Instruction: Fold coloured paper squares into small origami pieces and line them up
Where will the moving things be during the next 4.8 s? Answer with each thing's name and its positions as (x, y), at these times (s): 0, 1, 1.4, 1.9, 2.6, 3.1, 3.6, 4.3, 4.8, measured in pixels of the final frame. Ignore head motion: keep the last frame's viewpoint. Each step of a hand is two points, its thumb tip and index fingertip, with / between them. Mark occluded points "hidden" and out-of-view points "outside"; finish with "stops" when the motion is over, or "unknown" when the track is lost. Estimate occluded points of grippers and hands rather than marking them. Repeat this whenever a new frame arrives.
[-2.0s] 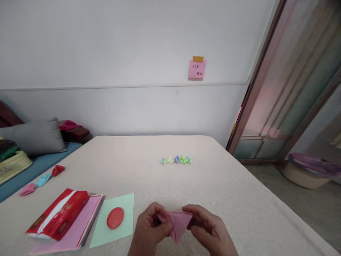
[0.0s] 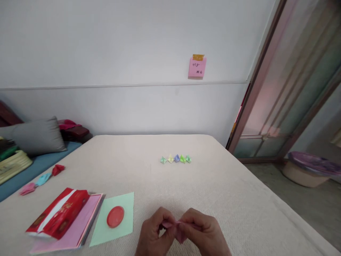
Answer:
pink folded origami paper: (180, 231) (179, 229) (178, 230) (174, 227) (182, 221) (177, 217) (180, 209) (177, 212) (177, 211)
left hand: (178, 223)/(175, 227) (171, 212)/(173, 225) (175, 218)/(174, 225) (169, 217)/(165, 225) (177, 218)/(172, 230) (179, 217)/(177, 224) (183, 222)/(179, 223) (175, 220)/(167, 213) (174, 219)/(169, 221)
right hand: (177, 222)/(181, 235) (179, 219)/(184, 235) (177, 219)/(180, 232) (178, 221)/(178, 223) (184, 213)/(190, 225) (179, 215)/(182, 225) (184, 210)/(184, 220) (181, 214)/(180, 220) (180, 213)/(180, 220)

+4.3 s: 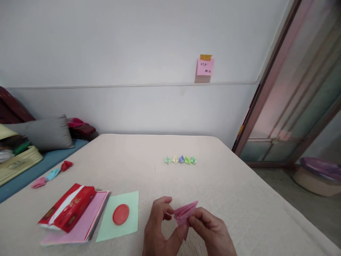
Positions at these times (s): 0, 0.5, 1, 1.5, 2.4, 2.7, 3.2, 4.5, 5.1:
pink folded origami paper: (184, 213) (185, 212) (185, 212) (184, 217) (178, 216) (178, 214) (179, 215) (187, 224) (190, 226)
left hand: (183, 222)/(174, 214) (182, 220)/(176, 222) (181, 222)/(182, 218) (177, 212)/(180, 214) (173, 209)/(170, 215) (171, 208)/(169, 212) (174, 210)/(170, 215) (184, 218)/(183, 214) (183, 223)/(181, 206)
right hand: (188, 215)/(187, 222) (187, 214)/(187, 221) (188, 212)/(189, 222) (187, 214)/(191, 226) (187, 210)/(188, 224) (186, 212)/(186, 217) (184, 215)/(184, 219) (190, 216)/(189, 223) (196, 219)/(192, 225)

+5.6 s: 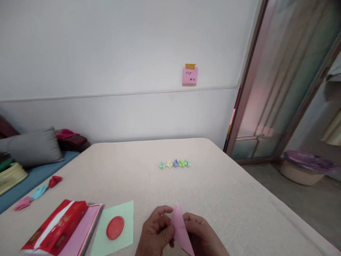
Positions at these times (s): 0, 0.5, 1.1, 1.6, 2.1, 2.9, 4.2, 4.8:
pink folded origami paper: (181, 230) (177, 220) (178, 230) (178, 229) (175, 226) stops
left hand: (175, 225)/(173, 214) (180, 225)/(176, 227) (172, 229)/(171, 214) (169, 222)/(174, 221) (175, 216)/(179, 224) (175, 224)/(174, 224) (173, 217)/(172, 227) (174, 225)/(172, 216)
right hand: (180, 224)/(178, 230) (180, 227)/(176, 226) (185, 222)/(181, 225) (187, 222)/(180, 226) (179, 216)/(179, 230) (180, 220)/(180, 229) (175, 224)/(178, 226) (176, 222)/(181, 227)

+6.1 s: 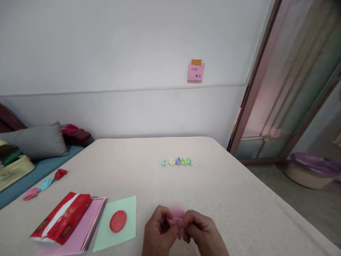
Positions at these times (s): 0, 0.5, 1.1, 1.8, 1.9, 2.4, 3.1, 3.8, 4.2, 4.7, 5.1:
pink folded origami paper: (178, 218) (180, 218) (181, 220) (180, 219) (180, 220) (181, 224) (182, 223) (187, 215) (175, 217) stops
left hand: (181, 221)/(173, 222) (180, 225)/(175, 223) (174, 215)/(173, 220) (180, 218)/(182, 232) (180, 219)/(181, 233) (180, 219)/(180, 236) (178, 216)/(176, 231) (177, 229)/(183, 217) (178, 217)/(176, 225) (182, 224)/(185, 219) (184, 224)/(184, 228)
right hand: (183, 226)/(184, 231) (181, 215)/(187, 222) (182, 216)/(187, 221) (182, 220)/(186, 214) (183, 218)/(188, 212) (185, 214)/(189, 214) (184, 221)/(186, 213) (190, 218)/(195, 210) (193, 205)/(193, 212) (180, 215)/(180, 221) (179, 222)/(177, 225)

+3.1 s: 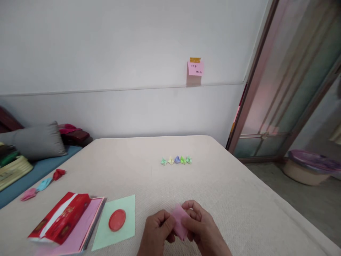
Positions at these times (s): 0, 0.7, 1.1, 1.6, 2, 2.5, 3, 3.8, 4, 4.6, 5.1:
pink folded origami paper: (180, 221) (185, 213) (173, 215) (175, 216) (175, 217) (173, 226) (174, 224) (176, 224) (177, 224) (174, 227) (174, 222)
left hand: (176, 214)/(174, 229) (175, 227)/(181, 215) (176, 215)/(174, 223) (180, 222)/(184, 217) (183, 222)/(182, 226) (177, 219)/(179, 230) (174, 216)/(179, 225) (177, 217)/(181, 228) (174, 215)/(177, 227) (169, 212)/(173, 229) (176, 219)/(177, 229)
right hand: (182, 219)/(184, 211) (189, 216)/(193, 208) (191, 203)/(191, 210) (178, 213)/(179, 219) (177, 220)/(175, 223) (177, 229)/(175, 227) (181, 227)/(174, 231) (182, 218)/(182, 231) (181, 219)/(182, 231) (179, 220)/(183, 231) (176, 220)/(179, 233)

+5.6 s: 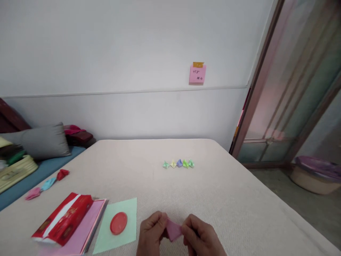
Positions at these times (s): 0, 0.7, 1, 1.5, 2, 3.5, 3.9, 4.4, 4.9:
pink folded origami paper: (173, 230) (181, 224) (182, 226) (184, 225) (183, 231) (180, 230) (179, 229) (179, 226) (179, 223)
left hand: (170, 212)/(167, 230) (181, 227)/(185, 232) (183, 228)/(186, 231) (179, 219)/(180, 237) (178, 222)/(181, 233) (182, 227)/(176, 229) (182, 228)/(178, 231) (178, 227)/(178, 231) (182, 229)/(177, 221)
right hand: (181, 221)/(186, 238) (188, 222)/(189, 225) (187, 226)/(190, 230) (184, 224)/(186, 236) (184, 230)/(185, 236) (180, 226)/(189, 233) (179, 233)/(184, 235) (183, 233)/(184, 237) (183, 228)/(182, 235)

